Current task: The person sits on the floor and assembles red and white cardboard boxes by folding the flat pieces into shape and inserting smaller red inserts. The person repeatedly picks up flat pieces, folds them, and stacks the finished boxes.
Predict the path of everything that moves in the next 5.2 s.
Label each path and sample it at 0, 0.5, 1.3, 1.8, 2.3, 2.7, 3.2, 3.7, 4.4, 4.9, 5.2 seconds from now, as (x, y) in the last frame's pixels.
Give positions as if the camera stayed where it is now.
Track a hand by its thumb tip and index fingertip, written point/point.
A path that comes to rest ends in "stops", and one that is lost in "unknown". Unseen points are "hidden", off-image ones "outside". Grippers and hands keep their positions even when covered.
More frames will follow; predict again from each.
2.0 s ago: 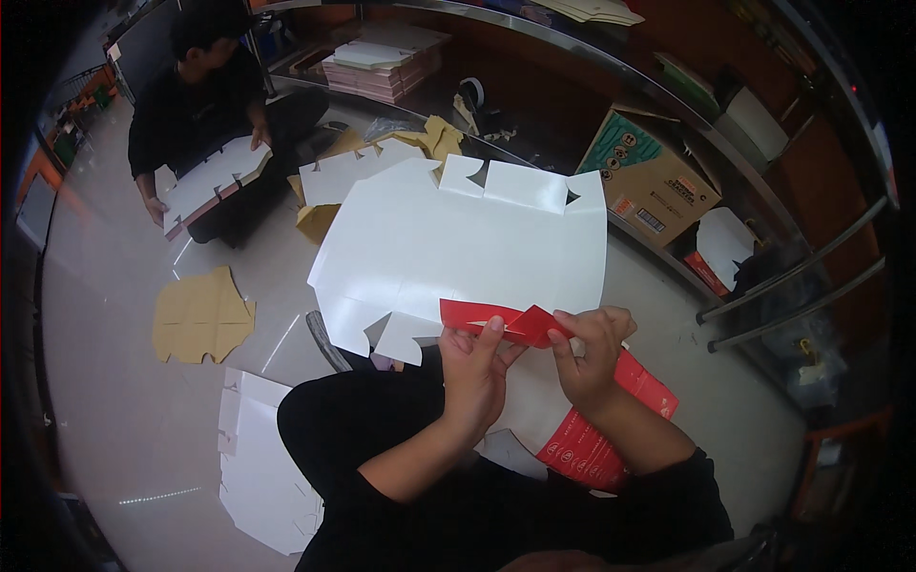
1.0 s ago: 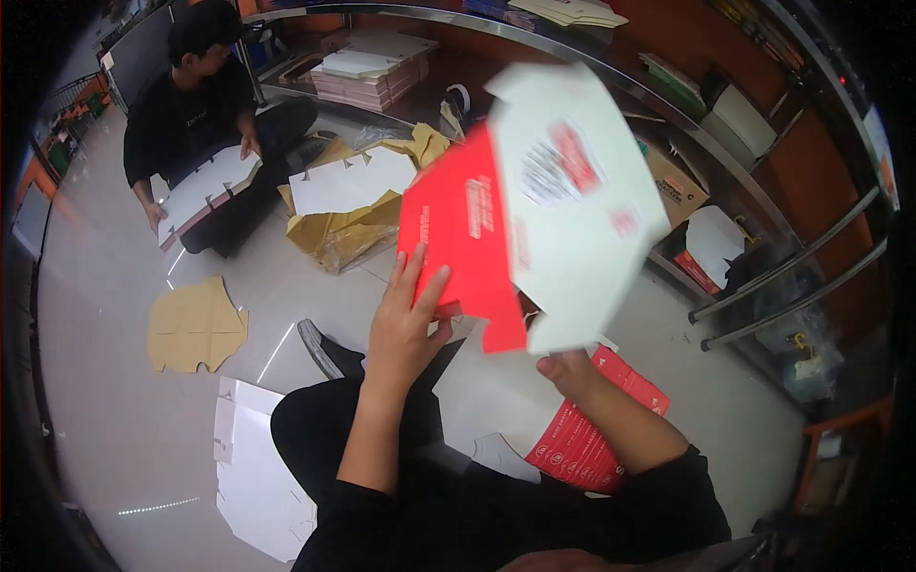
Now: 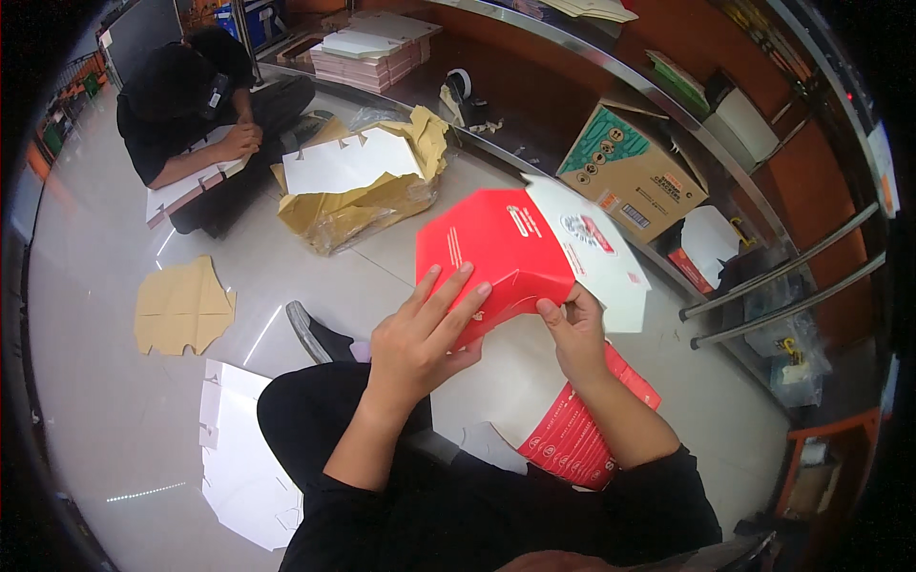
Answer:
red and white cardboard box: (522, 257) (530, 263) (452, 256) (450, 301) (438, 234) (474, 276) (459, 289) (403, 290) (450, 286) (457, 294) (458, 308)
left hand: (466, 334)/(482, 284) (490, 333)/(489, 286) (352, 268)/(363, 244) (352, 267)/(383, 266) (349, 271)/(384, 247) (391, 272)/(426, 268) (492, 346)/(486, 305) (436, 295)/(426, 270) (452, 317)/(433, 284) (458, 333)/(439, 286) (463, 328)/(454, 287)
right hand: (539, 302)/(544, 291) (533, 311)/(541, 296) (552, 292)/(582, 256) (552, 316)/(535, 270) (513, 343)/(519, 267) (516, 313)/(515, 280) (506, 319)/(503, 285) (531, 319)/(502, 266) (504, 349)/(496, 331) (501, 365)/(493, 341) (500, 354)/(493, 322)

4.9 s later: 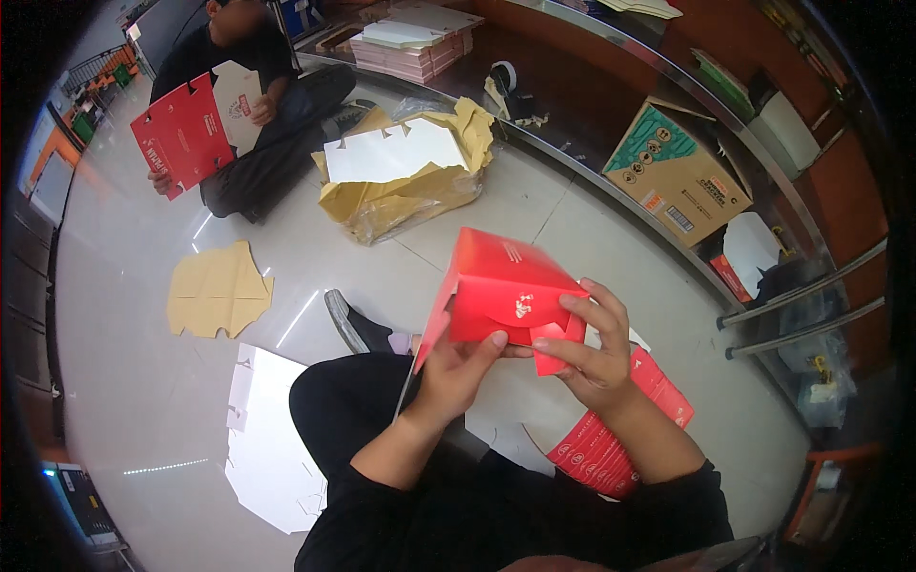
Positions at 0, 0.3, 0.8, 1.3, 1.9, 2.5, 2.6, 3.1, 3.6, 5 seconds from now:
red and white cardboard box: (504, 293) (504, 307) (512, 304) (559, 300) (535, 293) (530, 277) (531, 276) (528, 339) (532, 353) (559, 327)
stack of nested red and white boxes: (601, 426) (601, 426) (601, 426) (601, 426) (601, 426) (601, 426) (601, 426) (601, 426) (601, 426) (606, 398)
left hand: (502, 333)/(486, 284) (508, 328)/(501, 285) (507, 327)/(499, 287) (545, 340)/(538, 293) (530, 344)/(525, 284) (522, 357)/(517, 288) (491, 365)/(492, 318) (560, 376)/(552, 355) (559, 411)/(557, 392) (559, 336)/(577, 308)
right hand: (543, 368)/(538, 343) (543, 356)/(539, 324) (538, 347)/(535, 314) (622, 296)/(616, 251) (562, 318)/(567, 290) (570, 311)/(569, 300) (591, 299)/(587, 289) (754, 293)/(756, 261) (659, 353)/(650, 326) (625, 332)/(616, 333)

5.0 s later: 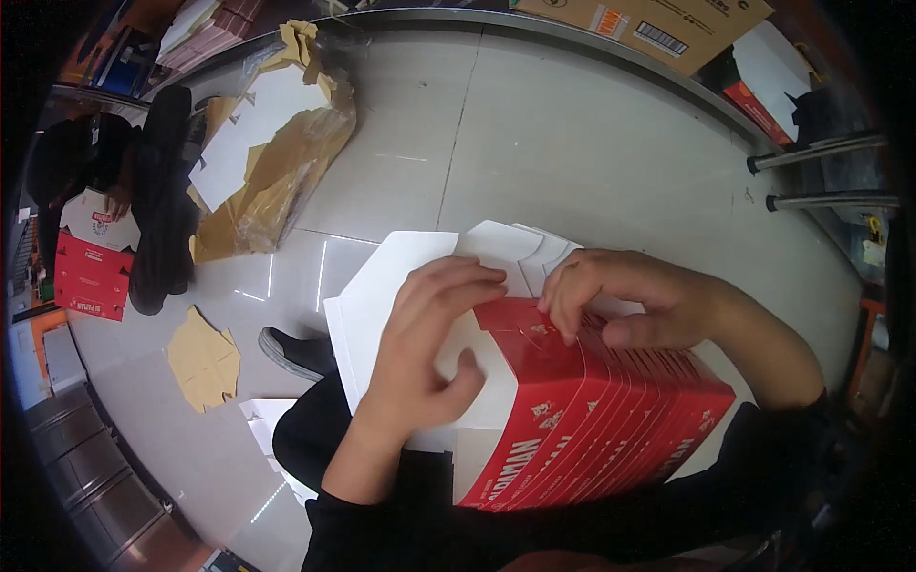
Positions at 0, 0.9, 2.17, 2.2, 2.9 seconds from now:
red and white cardboard box: (465, 365) (450, 367) (534, 264) (535, 273) (531, 313)
stack of nested red and white boxes: (594, 400) (589, 389) (574, 355) (575, 359) (578, 372)
left hand: (483, 354)/(498, 304) (501, 319)/(514, 305) (417, 332)/(467, 307) (420, 336)/(466, 318) (455, 376)/(468, 381)
right hand: (590, 350)/(580, 334) (555, 304)/(570, 307) (685, 196)/(647, 225) (682, 205)/(645, 235) (658, 258)/(648, 289)

